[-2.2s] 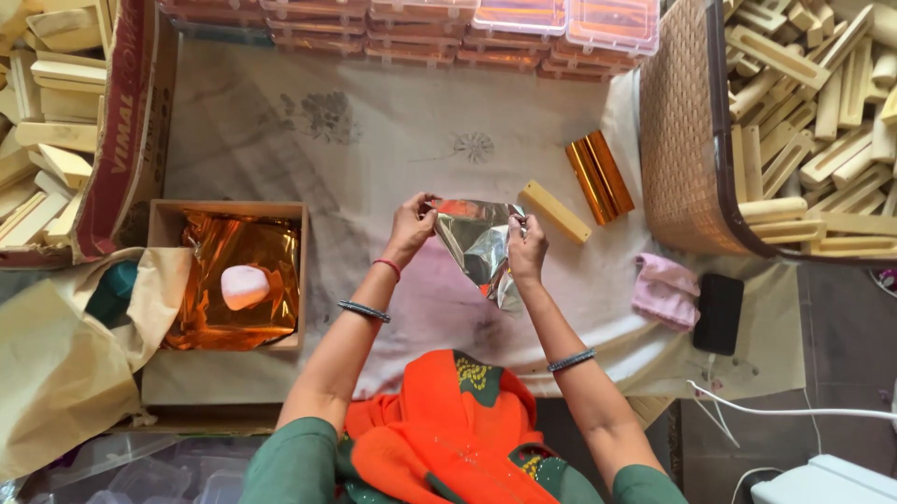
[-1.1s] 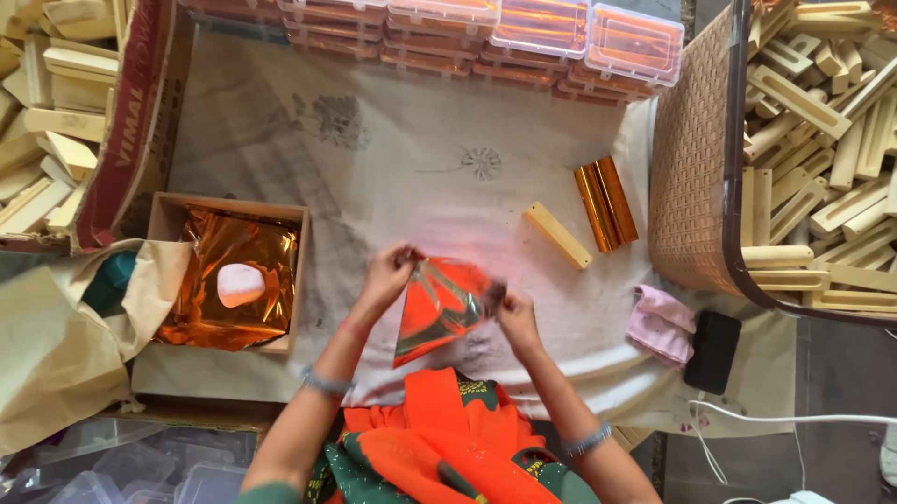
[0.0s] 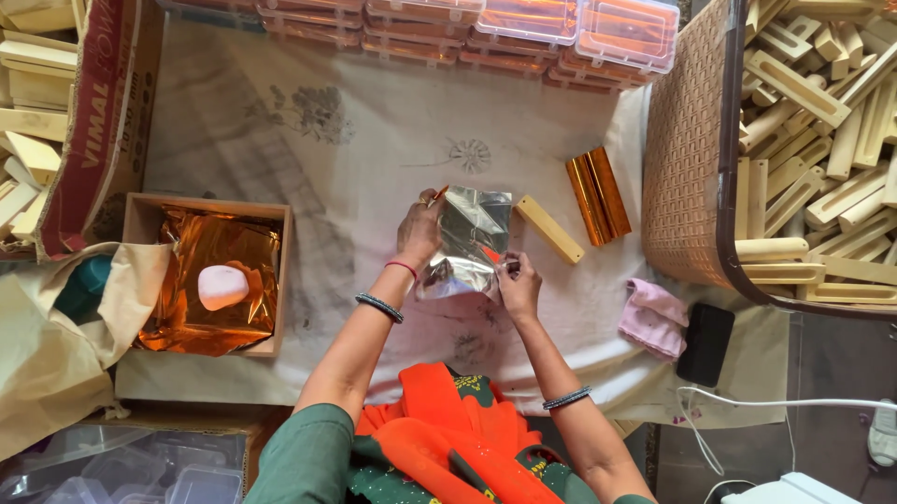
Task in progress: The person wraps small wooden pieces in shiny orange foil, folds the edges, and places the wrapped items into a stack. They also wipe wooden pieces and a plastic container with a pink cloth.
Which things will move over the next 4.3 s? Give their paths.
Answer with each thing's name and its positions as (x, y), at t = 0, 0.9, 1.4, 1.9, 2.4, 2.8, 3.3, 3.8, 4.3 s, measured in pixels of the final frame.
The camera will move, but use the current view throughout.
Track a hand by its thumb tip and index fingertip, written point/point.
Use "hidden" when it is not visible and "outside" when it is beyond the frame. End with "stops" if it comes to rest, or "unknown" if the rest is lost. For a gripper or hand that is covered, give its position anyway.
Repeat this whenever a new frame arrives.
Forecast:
orange and silver foil sheet: (467, 242) (460, 246) (459, 252) (459, 253) (457, 261) (459, 259) (459, 259) (458, 260) (456, 253)
small wooden piece: (549, 230) (549, 230) (549, 230) (538, 230) (456, 225) (454, 232) stops
left hand: (435, 223)/(445, 197) (456, 265)/(466, 232) (477, 285)/(465, 235) (475, 287)/(465, 236) (469, 296)/(460, 244) (463, 300)/(459, 263) (463, 301)/(460, 261) (463, 300)/(459, 261) (422, 219)/(414, 199)
right hand: (498, 265)/(506, 256) (475, 299)/(458, 273) (541, 268)/(544, 247) (538, 245)/(546, 220) (469, 237)/(463, 216) (467, 250)/(457, 222) (466, 246)/(453, 218) (475, 211)/(479, 188) (478, 208)/(476, 195)

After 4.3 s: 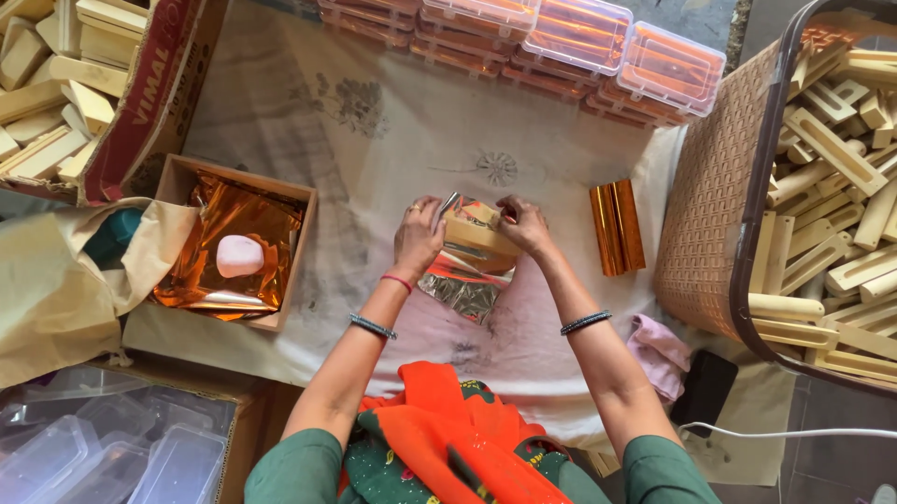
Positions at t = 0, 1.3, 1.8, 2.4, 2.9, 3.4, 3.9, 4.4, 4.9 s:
orange and silver foil sheet: (471, 259) (472, 246) (474, 246) (468, 227) (476, 249) (472, 257) (482, 249) (492, 245) (481, 248)
left hand: (443, 221)/(439, 200) (429, 223)/(418, 205) (449, 259)/(428, 236) (413, 210)/(410, 207) (460, 208)/(478, 177) (445, 220)/(448, 220) (451, 236)/(459, 226) (450, 239)/(462, 226) (453, 251)/(462, 237)
right hand: (500, 219)/(500, 206) (492, 244)/(494, 233) (492, 242)/(495, 232) (491, 239)/(493, 232) (493, 242)/(492, 233) (492, 242)/(494, 236) (501, 248)/(500, 235) (527, 232)/(530, 223) (504, 250)/(502, 227)

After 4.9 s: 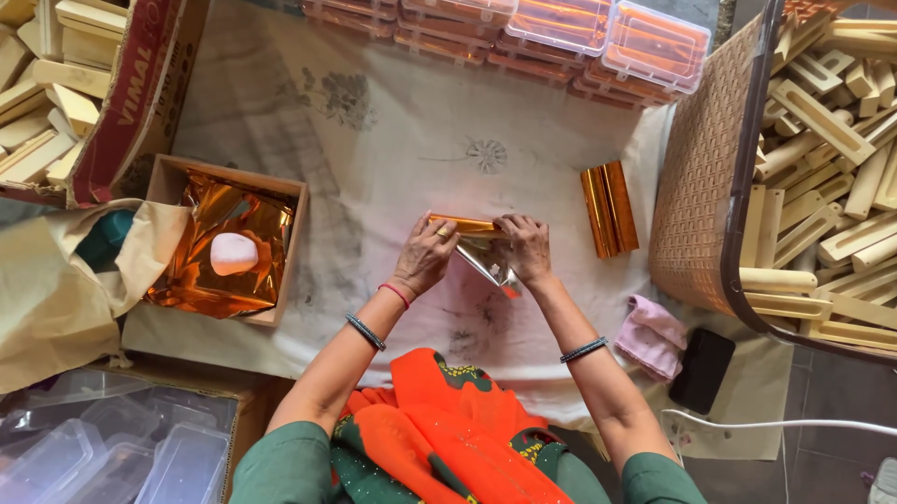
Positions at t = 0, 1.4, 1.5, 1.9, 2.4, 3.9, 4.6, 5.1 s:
orange and silver foil sheet: (475, 244) (472, 246) (472, 247) (473, 235) (484, 235) (499, 240) (488, 241) (488, 241)
left hand: (446, 248)/(455, 233) (447, 266)/(459, 242) (446, 271)/(453, 252) (429, 247)/(423, 234) (446, 196)/(491, 213) (490, 250)/(490, 214) (468, 225)/(467, 203) (469, 225)/(477, 200)
right hand: (499, 244)/(495, 221) (492, 244)/(493, 223) (491, 249)/(489, 229) (498, 247)/(498, 224) (521, 264)/(524, 235) (521, 258)/(526, 230) (511, 251)/(515, 229) (511, 250)/(517, 228)

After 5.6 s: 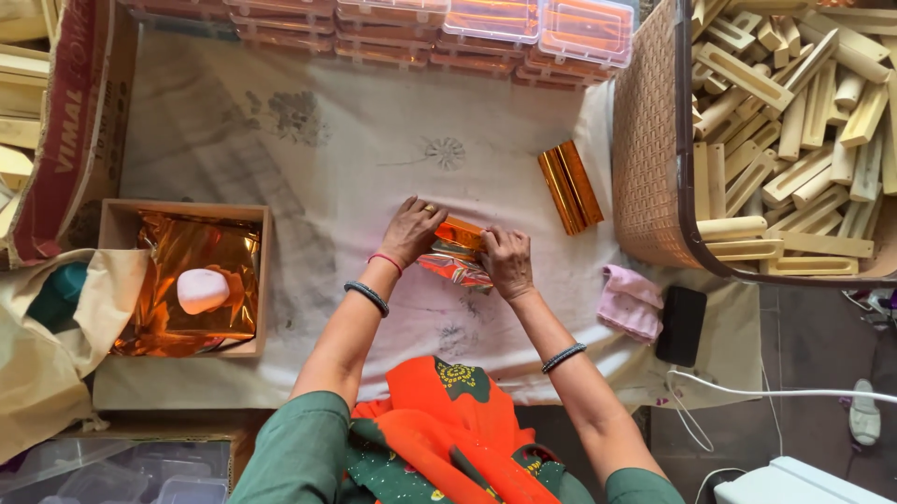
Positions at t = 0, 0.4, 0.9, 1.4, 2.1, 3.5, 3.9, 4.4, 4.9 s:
left hand: (433, 229)/(443, 213) (434, 232)/(433, 202) (430, 234)/(426, 198) (437, 243)/(416, 244) (427, 268)/(436, 273) (434, 285)/(438, 283) stops
right hand: (481, 252)/(483, 231) (475, 253)/(484, 237) (478, 253)/(483, 237) (482, 252)/(484, 241) (481, 263)/(481, 233) (478, 261)/(483, 240) (476, 260)/(484, 235) (474, 267)/(479, 246) (472, 273)/(473, 241)

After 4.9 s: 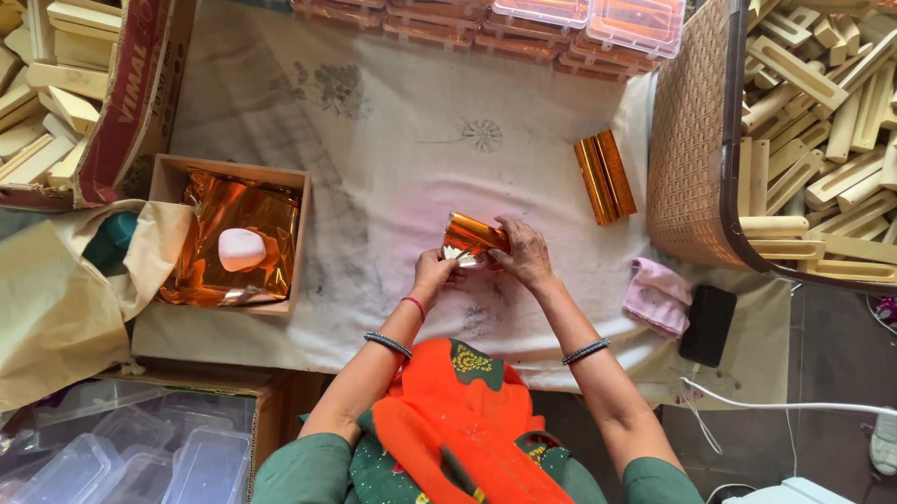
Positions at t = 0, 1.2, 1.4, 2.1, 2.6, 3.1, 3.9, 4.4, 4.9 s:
orange and silver foil sheet: (476, 238) (488, 219) (492, 225) (490, 233) (490, 238) (508, 213) (566, 173) (571, 165) (578, 191)
left hand: (456, 262)/(460, 258) (473, 212)/(477, 203) (472, 212)/(476, 208) (475, 232)/(477, 216) (465, 235)/(470, 220) (457, 303)/(468, 292) (452, 315)/(469, 306) (449, 315)/(469, 307) (467, 327)/(482, 319)
right hand: (494, 251)/(498, 219) (497, 227)/(503, 211) (500, 235)/(511, 207) (512, 237)/(514, 228) (508, 258)/(512, 232) (524, 248)/(538, 225) (565, 206)/(587, 189) (579, 202)/(570, 174) (548, 285)/(564, 264)

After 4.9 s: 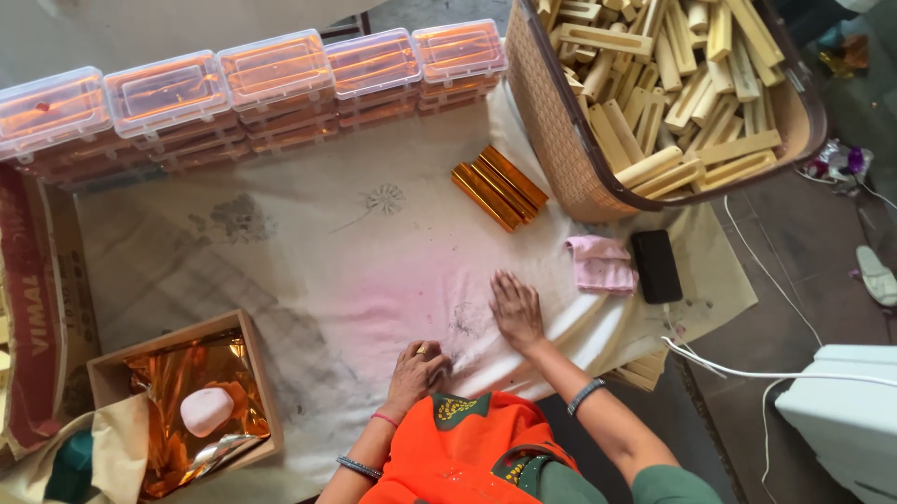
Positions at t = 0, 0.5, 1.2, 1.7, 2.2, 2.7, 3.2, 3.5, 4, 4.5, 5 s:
pink cloth: (601, 265) (602, 262) (505, 307) (473, 332) (472, 286) (479, 289) (476, 291) (483, 293) (504, 282) (427, 247) (417, 269)
clear plastic container: hidden hidden hidden outside outside outside outside (300, 422) (402, 277) stops
left hand: (439, 377)/(448, 363) (446, 384)/(441, 391) (395, 414)/(397, 413) outside outside outside unknown
right hand: (491, 302)/(494, 276) (581, 270)/(575, 239) (509, 312)/(500, 291) (486, 332)/(465, 329) (471, 301)/(469, 271) (468, 306)/(475, 275) (469, 301)/(470, 279) (475, 303)/(475, 283) (506, 286)/(504, 274) (420, 258)/(412, 239) (418, 278)/(403, 262)

